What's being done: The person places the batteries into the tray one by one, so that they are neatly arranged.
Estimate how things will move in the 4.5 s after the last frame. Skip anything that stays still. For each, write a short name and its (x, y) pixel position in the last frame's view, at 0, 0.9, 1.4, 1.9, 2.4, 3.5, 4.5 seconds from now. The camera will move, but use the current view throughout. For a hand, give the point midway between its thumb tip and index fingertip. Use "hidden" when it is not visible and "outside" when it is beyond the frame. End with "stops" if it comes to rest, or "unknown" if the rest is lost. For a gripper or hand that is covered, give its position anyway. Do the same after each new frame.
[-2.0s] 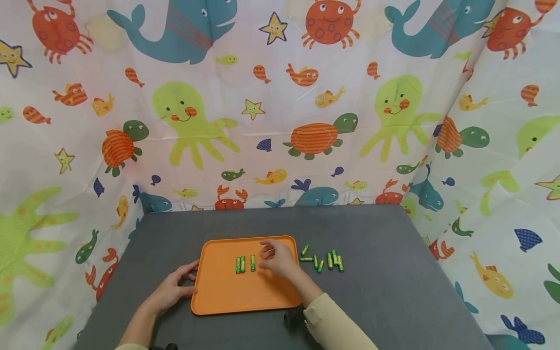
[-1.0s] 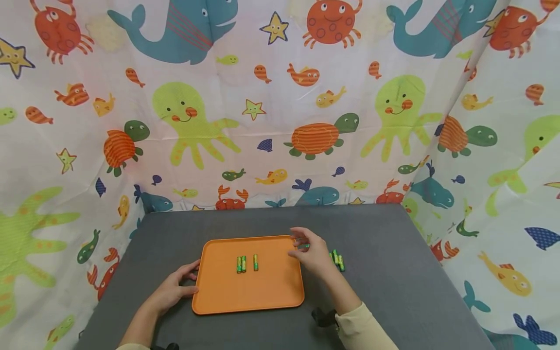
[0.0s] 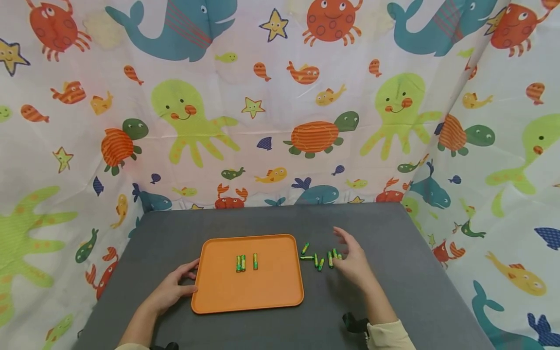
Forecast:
green and yellow battery: (339, 258) (340, 261) (343, 260) (339, 253) (323, 246) (281, 253) (264, 259)
right hand: (336, 242) (341, 259) (343, 260) (339, 252) (323, 245) (282, 251) (264, 258)

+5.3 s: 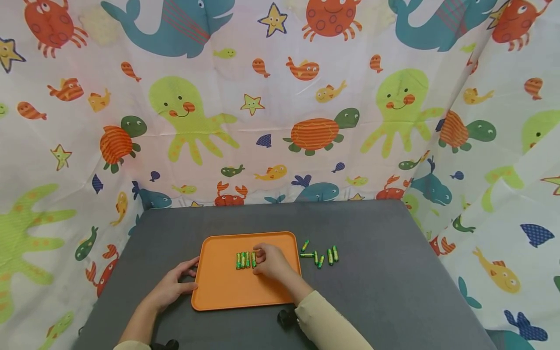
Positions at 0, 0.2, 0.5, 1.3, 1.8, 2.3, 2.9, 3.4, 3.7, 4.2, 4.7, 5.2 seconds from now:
right hand: (255, 258) (255, 258) (254, 259) (258, 257) (268, 247) (286, 239) (318, 242) (336, 249) (336, 252) stops

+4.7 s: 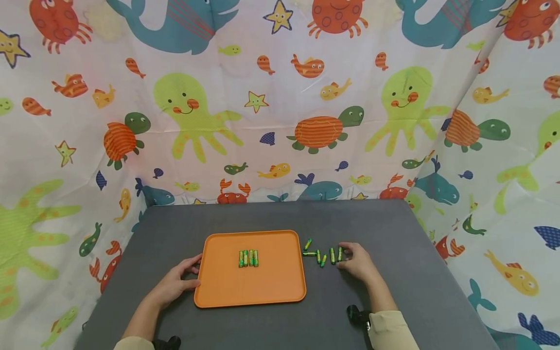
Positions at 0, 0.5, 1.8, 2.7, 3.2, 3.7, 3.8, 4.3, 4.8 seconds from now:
green and yellow battery: (339, 254) (343, 253) (303, 244) (270, 250) (262, 255) stops
right hand: (340, 253) (342, 251) (304, 243) (272, 251) (263, 254) stops

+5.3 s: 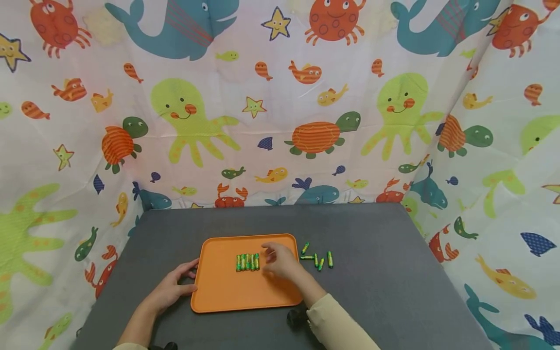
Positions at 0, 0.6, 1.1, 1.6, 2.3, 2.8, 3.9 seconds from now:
green and yellow battery: (330, 260) (330, 260) (330, 260) (330, 260) (330, 260) (334, 255) (305, 247)
right hand: (264, 255) (282, 247) (303, 246) (323, 252) (330, 260) (334, 255) (304, 247)

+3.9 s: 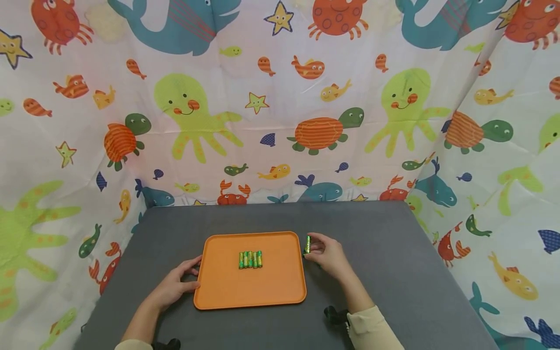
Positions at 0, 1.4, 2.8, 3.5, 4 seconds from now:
green and yellow battery: (308, 244) (267, 255) stops
right hand: (307, 244) (267, 255) (273, 254) (291, 244) (310, 240)

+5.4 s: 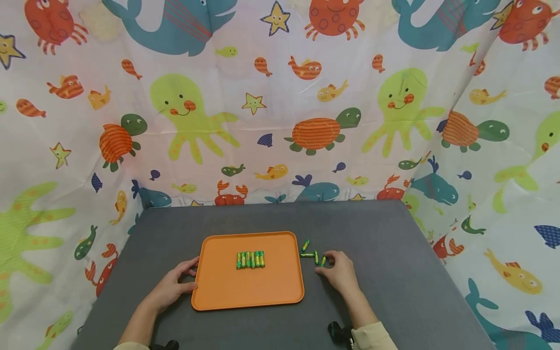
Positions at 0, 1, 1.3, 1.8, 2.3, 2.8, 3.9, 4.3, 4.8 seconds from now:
green and yellow battery: (323, 262) (300, 254) (290, 252) (273, 254) (270, 256) (265, 258) stops
right hand: (322, 260) (301, 252) (290, 249) (273, 254) (269, 255) (268, 255) (283, 245) (298, 242) (315, 249)

